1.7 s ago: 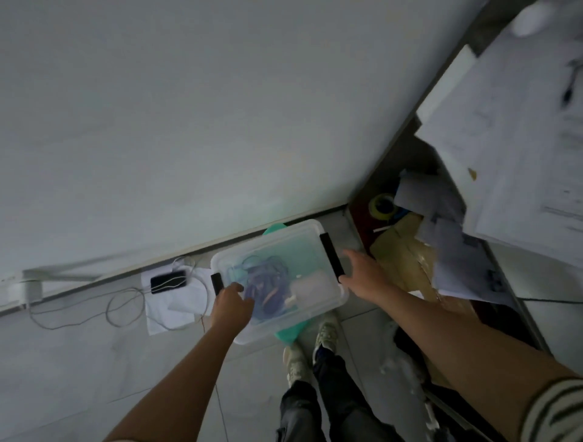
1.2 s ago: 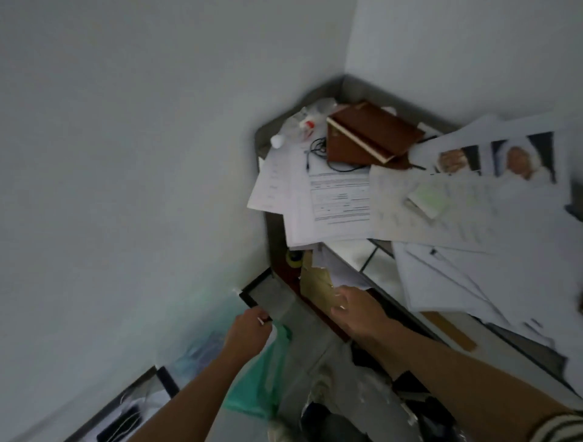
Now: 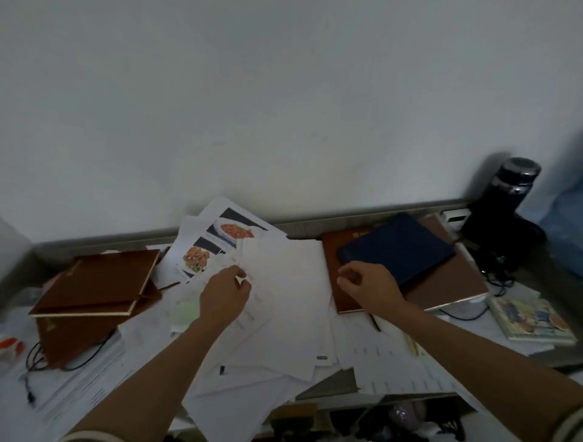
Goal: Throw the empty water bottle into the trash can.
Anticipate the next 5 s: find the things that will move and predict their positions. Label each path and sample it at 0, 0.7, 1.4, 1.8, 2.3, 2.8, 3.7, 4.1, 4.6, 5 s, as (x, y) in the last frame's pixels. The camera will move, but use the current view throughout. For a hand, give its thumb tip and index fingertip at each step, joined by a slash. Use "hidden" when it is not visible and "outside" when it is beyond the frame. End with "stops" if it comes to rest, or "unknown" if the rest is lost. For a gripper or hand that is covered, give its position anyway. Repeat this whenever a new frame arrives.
clear plastic water bottle with red and white label: hidden (461, 247) (466, 243) (444, 258) (251, 234) (134, 275) (120, 274) outside hidden hidden
clear plastic water bottle with red and white label: (11, 344) (11, 344) (11, 344) (11, 344) (11, 344) (36, 308) outside outside hidden hidden
left hand: (244, 278)/(243, 274) (299, 299)/(293, 278) (299, 301)/(293, 279) (268, 304)/(264, 287) (162, 264)/(163, 260) (23, 313)/(10, 309) outside outside unknown
right hand: (339, 279)/(340, 273) (452, 250)/(460, 263) (462, 231)/(476, 222) (426, 258)/(451, 234) (243, 248)/(254, 210) (130, 296)/(138, 250) (123, 297)/(123, 247) outside unknown

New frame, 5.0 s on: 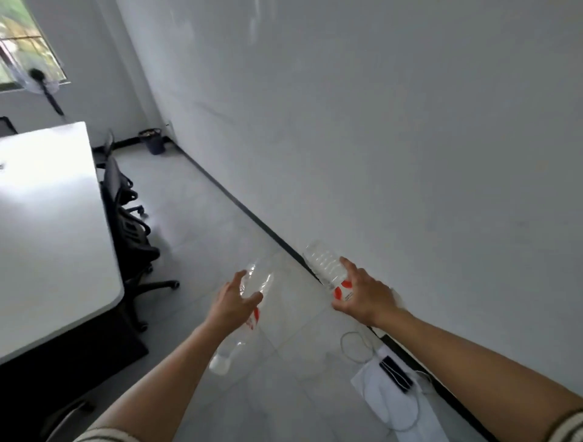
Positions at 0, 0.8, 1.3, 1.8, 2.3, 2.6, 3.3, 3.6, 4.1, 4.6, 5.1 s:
clear plastic water bottle with red and white label: (337, 279) (203, 180) (185, 144) (165, 123) (151, 110) (151, 107) (133, 97) (132, 94) (139, 95) (143, 105) (151, 128)
clear plastic water bottle with red and white label: (247, 312) (152, 201) (138, 154) (128, 132) (117, 115) (121, 109) (106, 98) (106, 93) (112, 91) (118, 97) (133, 119)
left hand: (260, 294)/(247, 271) (156, 184)/(144, 187) (142, 140)/(134, 143) (131, 120)/(123, 124) (119, 105)/(113, 110) (123, 101)/(118, 104) (107, 91)/(103, 95) (107, 86)/(104, 90) (113, 87)/(111, 91) (119, 94)/(117, 98) (134, 119)/(132, 121)
right hand: (330, 295)/(340, 253) (195, 181)/(198, 161) (176, 143)/(181, 128) (157, 121)/(160, 110) (143, 106)/(147, 99) (143, 103)/(147, 98) (125, 92)/(129, 90) (124, 88)/(128, 86) (131, 89)/(137, 88) (135, 96)/(139, 98) (144, 118)/(148, 121)

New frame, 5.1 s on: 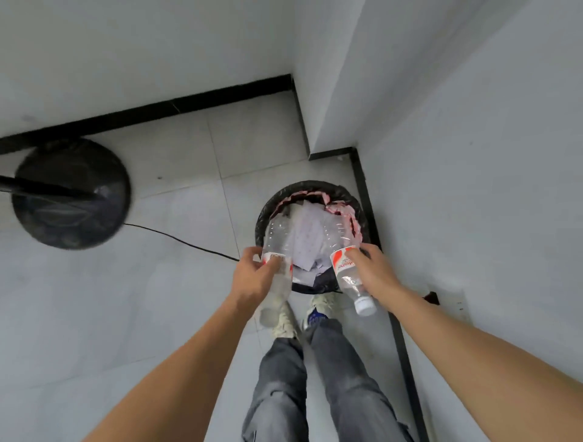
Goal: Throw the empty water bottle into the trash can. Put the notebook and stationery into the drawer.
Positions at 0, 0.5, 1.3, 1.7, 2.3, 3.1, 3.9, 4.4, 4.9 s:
clear plastic water bottle with red and white label: (346, 261) (330, 253) (317, 248) (317, 248) hidden hidden hidden hidden hidden
clear plastic water bottle with red and white label: (276, 267) (289, 244) (298, 253) hidden hidden hidden hidden hidden hidden
left hand: (279, 257)/(265, 250) (291, 237)/(280, 234) (285, 254)/(287, 257) outside/(364, 409) unknown
right hand: (345, 252)/(353, 246) (323, 244)/(340, 233) (384, 286)/(389, 275) outside unknown

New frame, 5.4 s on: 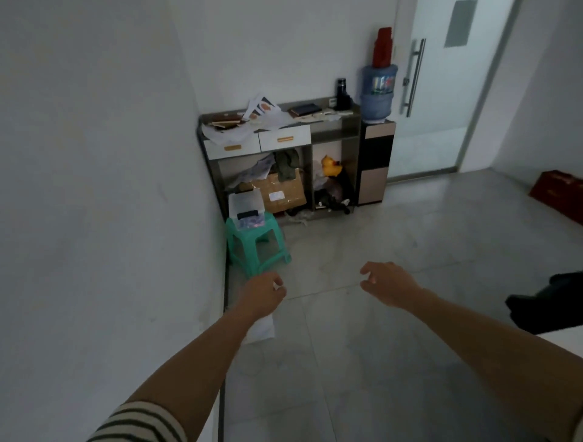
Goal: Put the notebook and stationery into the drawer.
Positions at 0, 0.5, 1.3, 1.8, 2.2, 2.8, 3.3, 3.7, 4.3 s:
white-fronted drawer with wooden handle: (285, 139) (285, 139) (285, 139) (285, 139) (285, 139) (288, 146) (288, 148) (289, 147) (289, 157)
left hand: (284, 288)/(280, 286) (299, 203)/(297, 205) (284, 142)/(283, 144) (290, 132)/(290, 134) (285, 134)/(286, 138) (280, 141)/(282, 146) (278, 143)/(285, 148) (288, 138)/(286, 146) (292, 153)/(290, 152)
right hand: (363, 281)/(362, 274) (347, 199)/(347, 197) (314, 139)/(315, 139) (315, 123)/(315, 124) (298, 117)/(298, 116) (295, 120)/(296, 121) stops

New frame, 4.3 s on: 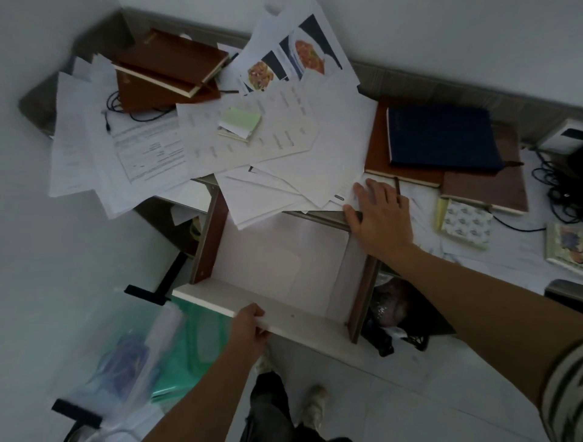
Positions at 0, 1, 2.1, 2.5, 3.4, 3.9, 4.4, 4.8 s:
white-fronted drawer with wooden handle: (278, 283) (281, 270) (306, 258) stops
navy blue notebook: (443, 139) (443, 139) (435, 140) (424, 127) (397, 149) (391, 151) (358, 161) (470, 56)
glossy pinkish-brown notebook: (489, 185) (489, 185) (489, 185) (489, 185) (491, 163) (534, 70) (411, 136) (430, 79)
reddish-brown notebook with ribbon: (380, 159) (380, 159) (380, 159) (380, 159) (380, 159) (380, 159) (413, 83) outside
left hand: (266, 317)/(260, 314) (256, 290)/(250, 301) (373, 144)/(367, 141) (374, 124)/(365, 126) (382, 131)/(374, 135) (381, 130)/(368, 135) (388, 110)/(378, 132) (376, 36)/(379, 79)
right hand: (349, 207)/(361, 188) (347, 206)/(359, 185) (452, 152)/(475, 149) (462, 118)/(462, 128) (511, 136)/(510, 148) (558, 36)/(540, 60) (435, 118)/(443, 124) (457, 53)/(466, 44)

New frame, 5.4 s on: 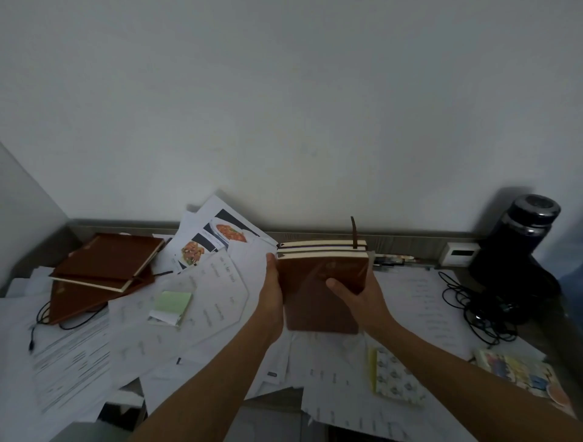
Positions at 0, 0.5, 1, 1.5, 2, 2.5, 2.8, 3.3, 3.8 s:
navy blue notebook: (322, 249) (285, 398) outside hidden hidden hidden hidden hidden hidden
glossy pinkish-brown notebook: (322, 293) (282, 360) outside outside outside outside outside hidden hidden
reddish-brown notebook with ribbon: (322, 243) (298, 388) outside hidden hidden hidden hidden hidden hidden
left hand: (272, 253)/(293, 259) (236, 301)/(249, 315) outside outside outside (72, 431)/(69, 441) (55, 372)/(56, 379) (58, 310)/(45, 314) (44, 299)/(45, 296)
right hand: (326, 281)/(342, 260) (275, 312)/(280, 323) outside (204, 415)/(216, 417) (207, 418)/(216, 426) (126, 427)/(162, 432) (113, 320)/(132, 338) (137, 254)/(144, 261) (115, 235)/(125, 236)

